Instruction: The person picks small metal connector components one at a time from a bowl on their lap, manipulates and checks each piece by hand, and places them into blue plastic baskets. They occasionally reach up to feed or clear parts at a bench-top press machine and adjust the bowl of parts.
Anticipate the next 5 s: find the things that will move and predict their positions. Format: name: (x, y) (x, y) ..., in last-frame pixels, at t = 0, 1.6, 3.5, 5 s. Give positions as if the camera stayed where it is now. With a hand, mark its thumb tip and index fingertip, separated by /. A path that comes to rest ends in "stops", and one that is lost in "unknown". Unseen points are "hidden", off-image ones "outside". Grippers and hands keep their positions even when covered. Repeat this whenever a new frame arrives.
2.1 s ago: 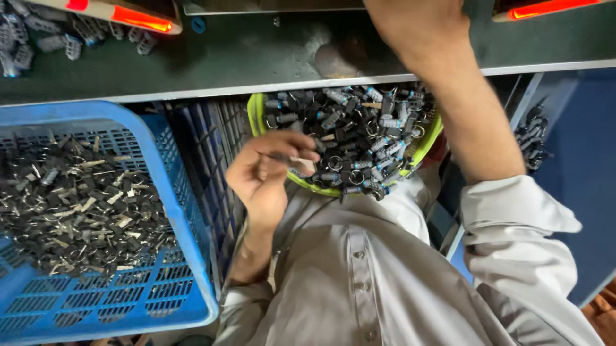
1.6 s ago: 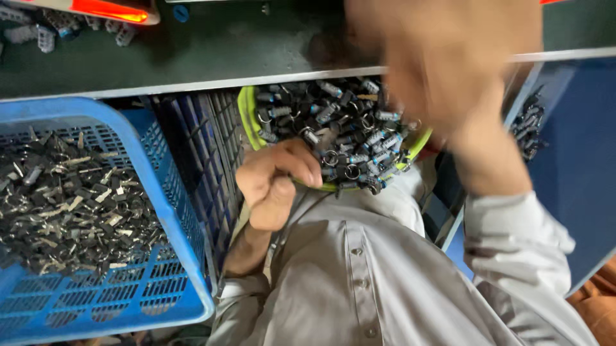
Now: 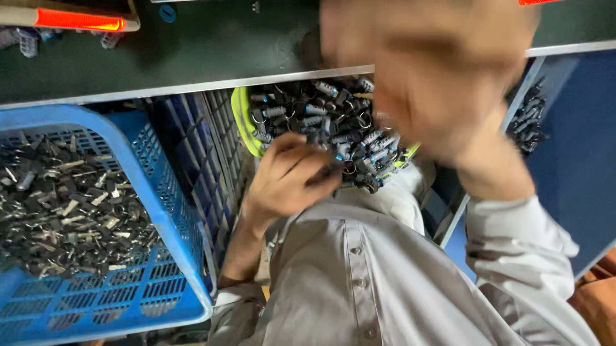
left hand: (330, 175)/(338, 173) (282, 159)/(297, 156) (294, 154)/(292, 139) (283, 158)/(300, 152)

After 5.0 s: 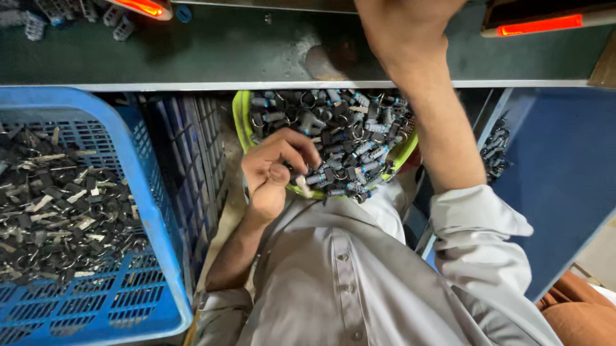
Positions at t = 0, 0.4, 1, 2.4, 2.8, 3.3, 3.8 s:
left hand: (289, 166)/(303, 163) (293, 179)/(306, 171) (324, 150)/(319, 139) (401, 189)/(405, 175) (404, 190)/(408, 177) (397, 157)/(396, 159) (291, 121)/(289, 130)

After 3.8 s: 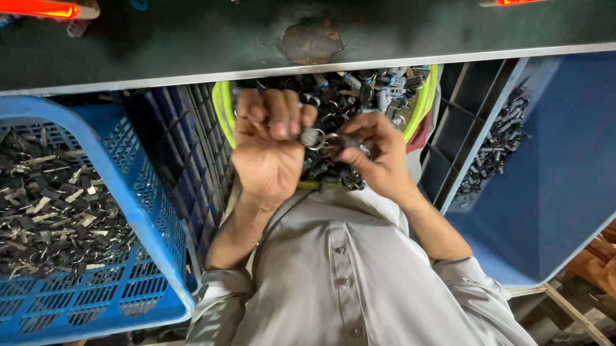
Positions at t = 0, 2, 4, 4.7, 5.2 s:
left hand: (264, 117)/(265, 125) (258, 146)/(254, 140) (279, 137)/(274, 124) (96, 271)/(120, 274) (411, 181)/(419, 159)
right hand: (341, 152)/(352, 128) outside (305, 132)/(297, 122) (396, 42)/(395, 39) unknown

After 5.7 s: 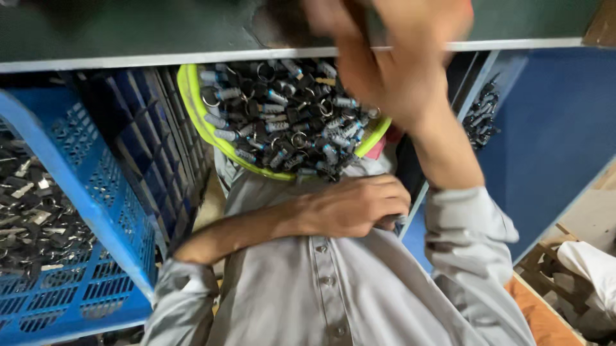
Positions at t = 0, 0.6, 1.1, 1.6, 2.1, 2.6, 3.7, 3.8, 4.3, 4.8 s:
lime green plastic bowl of parts: (284, 110) (284, 110) (284, 110) (284, 110) (284, 110) (292, 102) (297, 103) (297, 106) (301, 104) (287, 102)
gray lock cylinder with blue end: hidden (327, 122) (332, 104) hidden hidden hidden hidden hidden hidden hidden
black-headed keys on ring: hidden (295, 129) (267, 178) hidden hidden hidden hidden hidden hidden hidden
black-headed key: hidden hidden hidden (251, 88) (227, 89) (229, 90) (231, 90) (232, 90) (226, 86) (221, 98)
left hand: (382, 223)/(396, 218) (307, 128)/(295, 109) (264, 155)/(263, 152) (249, 92)/(242, 86) (230, 95)/(222, 83) (230, 95)/(223, 83) (234, 94)/(230, 85) (234, 94)/(230, 85) (229, 87)/(226, 81) (225, 100)/(222, 92)
right hand: (344, 9)/(349, 15) (329, 115)/(350, 104) (334, 93)/(344, 89) unknown

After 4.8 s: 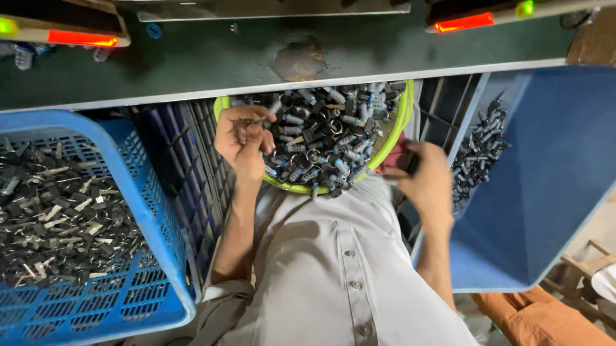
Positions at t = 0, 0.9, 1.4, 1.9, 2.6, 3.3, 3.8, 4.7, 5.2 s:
black-headed key: (252, 123) (303, 137) hidden hidden hidden hidden hidden hidden hidden
left hand: (256, 125)/(253, 119) (314, 144)/(307, 131) (315, 167)/(314, 153) (322, 163)/(323, 155) (310, 145)/(317, 136) (248, 182)/(276, 173) (260, 168)/(282, 168) (160, 192)/(177, 204) (286, 152)/(288, 141)
right hand: (389, 170)/(410, 144) (328, 125)/(343, 111) unknown

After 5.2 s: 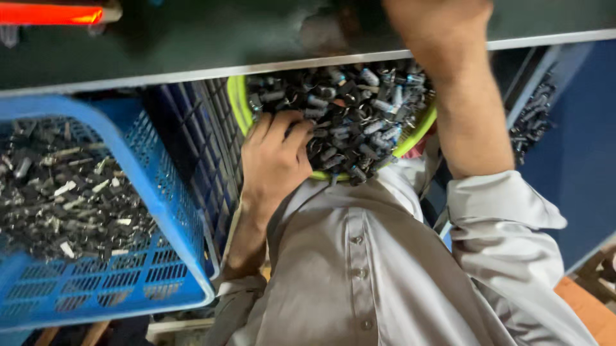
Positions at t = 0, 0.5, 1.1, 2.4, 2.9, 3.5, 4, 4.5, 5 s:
gray lock cylinder with blue end: hidden hidden hidden hidden hidden (300, 134) (290, 136) (320, 127) (347, 118)
left hand: (308, 138)/(311, 126) (299, 148)/(306, 142) (310, 138)/(312, 130) (321, 119)/(345, 93) (324, 134)/(348, 130) (331, 123)/(329, 117) (294, 134)/(311, 135) (297, 147)/(318, 140) (337, 130)/(330, 114)

